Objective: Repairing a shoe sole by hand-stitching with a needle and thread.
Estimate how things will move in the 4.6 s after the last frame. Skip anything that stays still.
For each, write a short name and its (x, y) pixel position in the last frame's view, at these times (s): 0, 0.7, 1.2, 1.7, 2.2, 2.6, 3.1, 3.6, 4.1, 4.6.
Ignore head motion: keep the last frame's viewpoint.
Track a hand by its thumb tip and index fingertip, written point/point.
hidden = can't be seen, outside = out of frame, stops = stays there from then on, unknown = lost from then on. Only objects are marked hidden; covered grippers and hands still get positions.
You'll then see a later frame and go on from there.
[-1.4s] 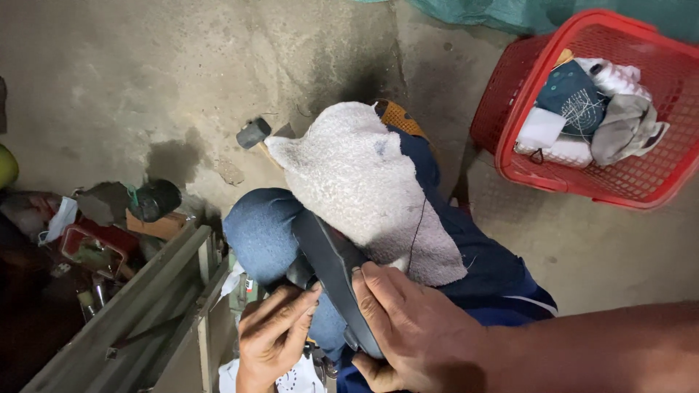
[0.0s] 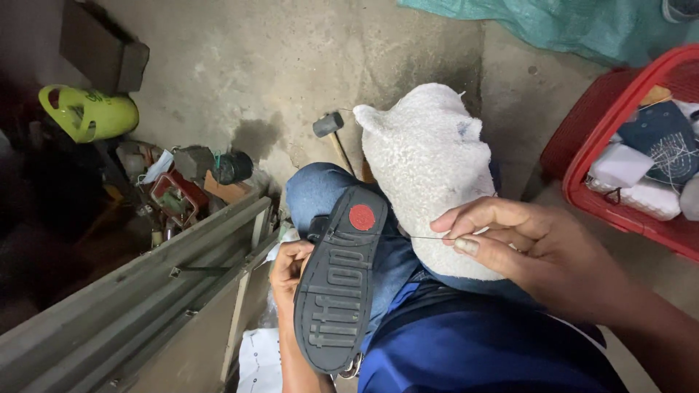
black sandal: (340, 278) (319, 280) (386, 260) (392, 256) (390, 262) (391, 250) (395, 255) (345, 257) (381, 248) (383, 248)
black thread: (421, 237) (430, 186) (413, 237) (473, 200) (472, 193) (472, 203) (476, 207) (342, 239) (357, 247) hidden
stitching awl needle: hidden hidden (384, 223) (390, 222) (359, 260) (362, 255) (319, 298) hidden hidden hidden
left hand: (311, 255)/(310, 253) (314, 293)/(319, 282) (348, 256)/(347, 256) (360, 254)/(360, 256) (371, 269)/(352, 264) (375, 268)/(359, 272) (342, 298)/(323, 314) (336, 286)/(332, 301) (343, 256)/(343, 239) (373, 266)/(368, 289)
right hand: (472, 246)/(451, 243) (350, 288)/(344, 218) (437, 249)/(430, 254) (410, 237)/(393, 215) (415, 242)/(390, 205) (422, 238)/(387, 213) (428, 258)/(413, 238) (412, 305)/(403, 301) (418, 313)/(417, 234) (424, 311)/(439, 264)

